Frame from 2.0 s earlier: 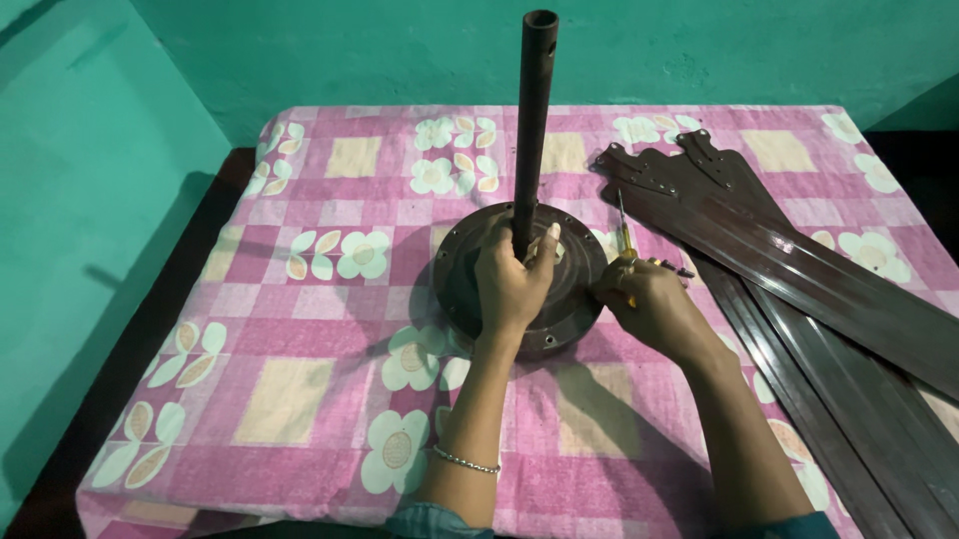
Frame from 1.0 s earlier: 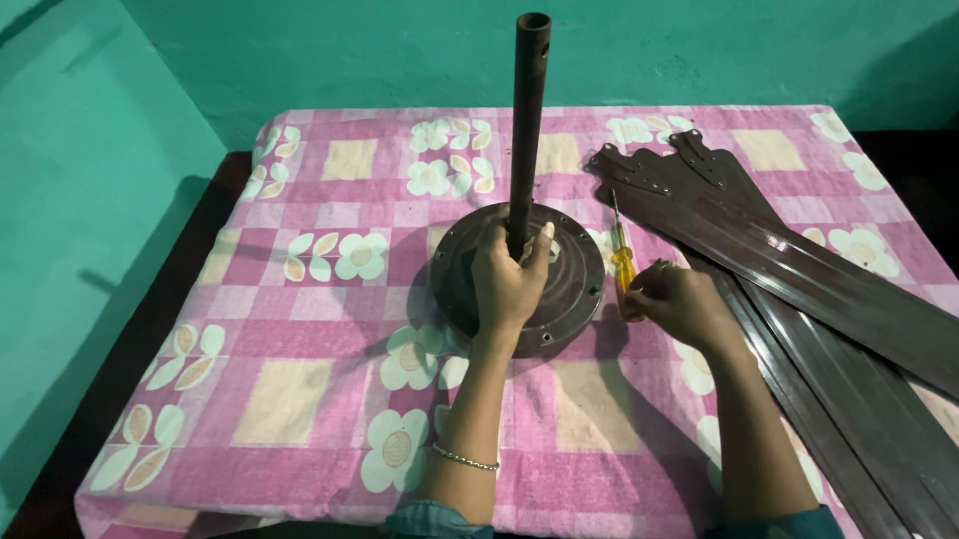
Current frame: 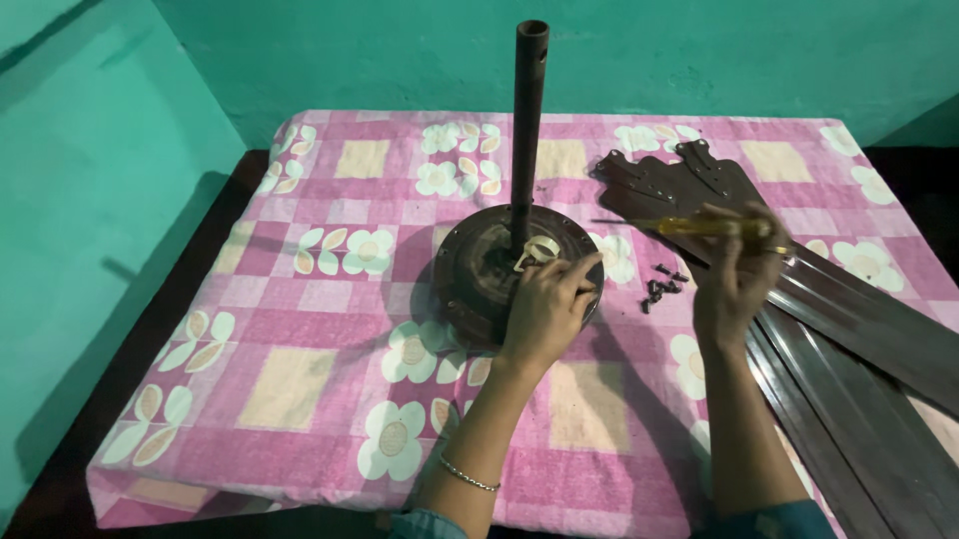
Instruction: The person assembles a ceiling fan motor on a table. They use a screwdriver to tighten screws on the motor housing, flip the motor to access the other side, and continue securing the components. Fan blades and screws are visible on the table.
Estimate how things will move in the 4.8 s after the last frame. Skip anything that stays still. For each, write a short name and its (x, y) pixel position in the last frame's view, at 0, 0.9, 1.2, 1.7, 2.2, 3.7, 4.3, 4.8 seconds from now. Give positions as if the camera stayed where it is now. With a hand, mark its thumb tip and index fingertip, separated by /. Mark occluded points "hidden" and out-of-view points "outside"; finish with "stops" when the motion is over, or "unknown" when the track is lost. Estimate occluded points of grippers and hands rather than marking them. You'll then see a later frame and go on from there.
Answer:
yellow-handled screwdriver: (682, 226) (700, 259) (695, 259) (682, 225) (662, 216) (646, 218) (641, 215) (651, 205)
right hand: (730, 227)/(743, 207) (763, 236)/(790, 208) (757, 237)/(784, 209) (720, 188)/(756, 135) (700, 182)/(720, 140) (658, 187)/(686, 134) (658, 173)/(680, 125) (677, 162)/(704, 113)

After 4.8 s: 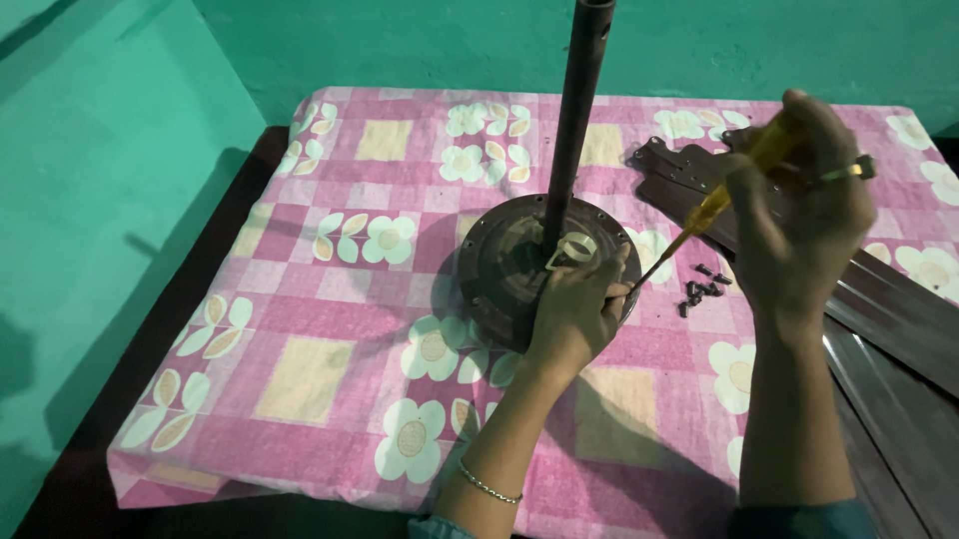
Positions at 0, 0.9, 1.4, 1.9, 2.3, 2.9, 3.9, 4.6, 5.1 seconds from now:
yellow-handled screwdriver: (710, 207) (700, 212) (695, 209) (684, 207) (711, 212) (697, 216) (682, 211) (691, 210) (703, 210)
right hand: (745, 157)/(787, 102) (726, 146)/(759, 100) (724, 149)/(754, 105) (709, 161)/(728, 119) (754, 150)/(780, 110) (740, 168)/(770, 113) (707, 181)/(738, 125) (722, 164)/(752, 120) (728, 155)/(768, 105)

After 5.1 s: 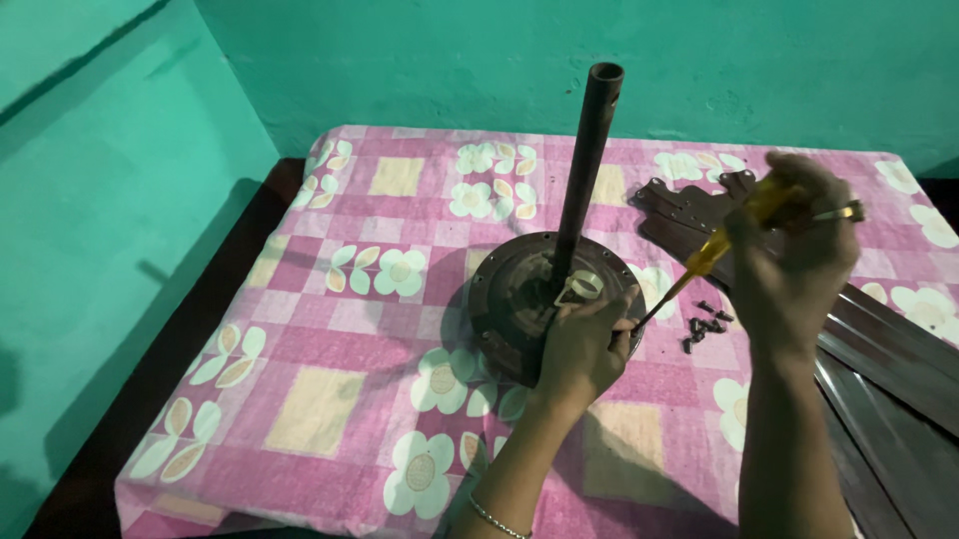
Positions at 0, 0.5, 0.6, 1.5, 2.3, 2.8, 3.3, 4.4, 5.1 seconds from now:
right hand: (730, 203)/(766, 159) (712, 210)/(756, 159) (709, 211)/(758, 160) (736, 214)/(780, 179) (747, 239)/(778, 181) (702, 230)/(742, 188) (697, 233)/(751, 180) (719, 228)/(798, 176) (709, 228)/(764, 171)

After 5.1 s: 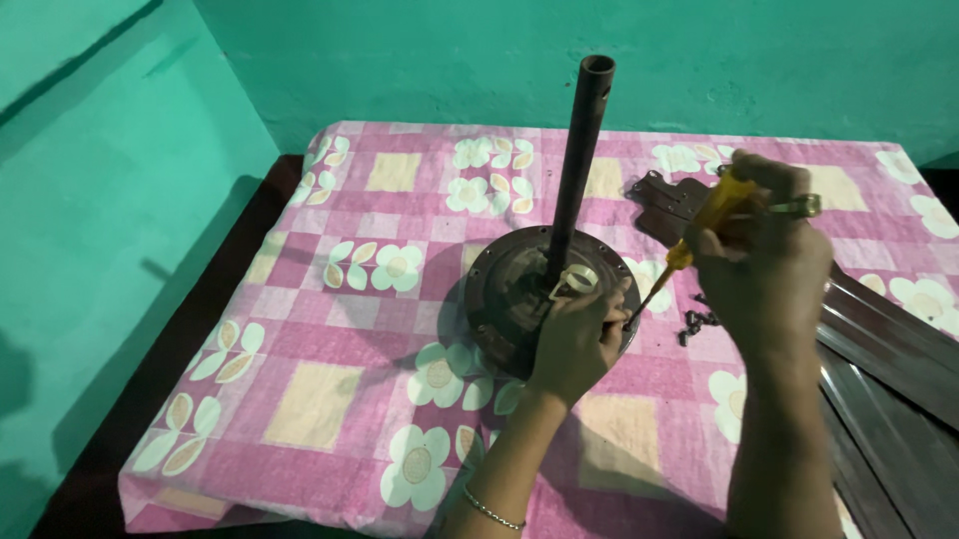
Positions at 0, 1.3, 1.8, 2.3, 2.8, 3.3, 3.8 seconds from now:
dark brown fan motor with downrod: (553, 299) (550, 295) (550, 298) (549, 309) (550, 320) (557, 305) (552, 292)
yellow-handled screwdriver: (688, 246) (681, 241) (689, 238) (811, 299) (662, 298) (663, 305) (663, 311)
left hand: (617, 323)/(630, 278) (620, 319)/(630, 288) (622, 318)/(630, 286) (619, 324)/(632, 292) (503, 292)/(458, 269) (493, 289)/(485, 264) (480, 253)/(462, 236)
right hand: (695, 223)/(747, 164) (680, 220)/(743, 148) (701, 234)/(758, 160) (802, 290)/(877, 298) (670, 321)/(681, 317) (598, 243)/(597, 245) (638, 279)/(630, 293)

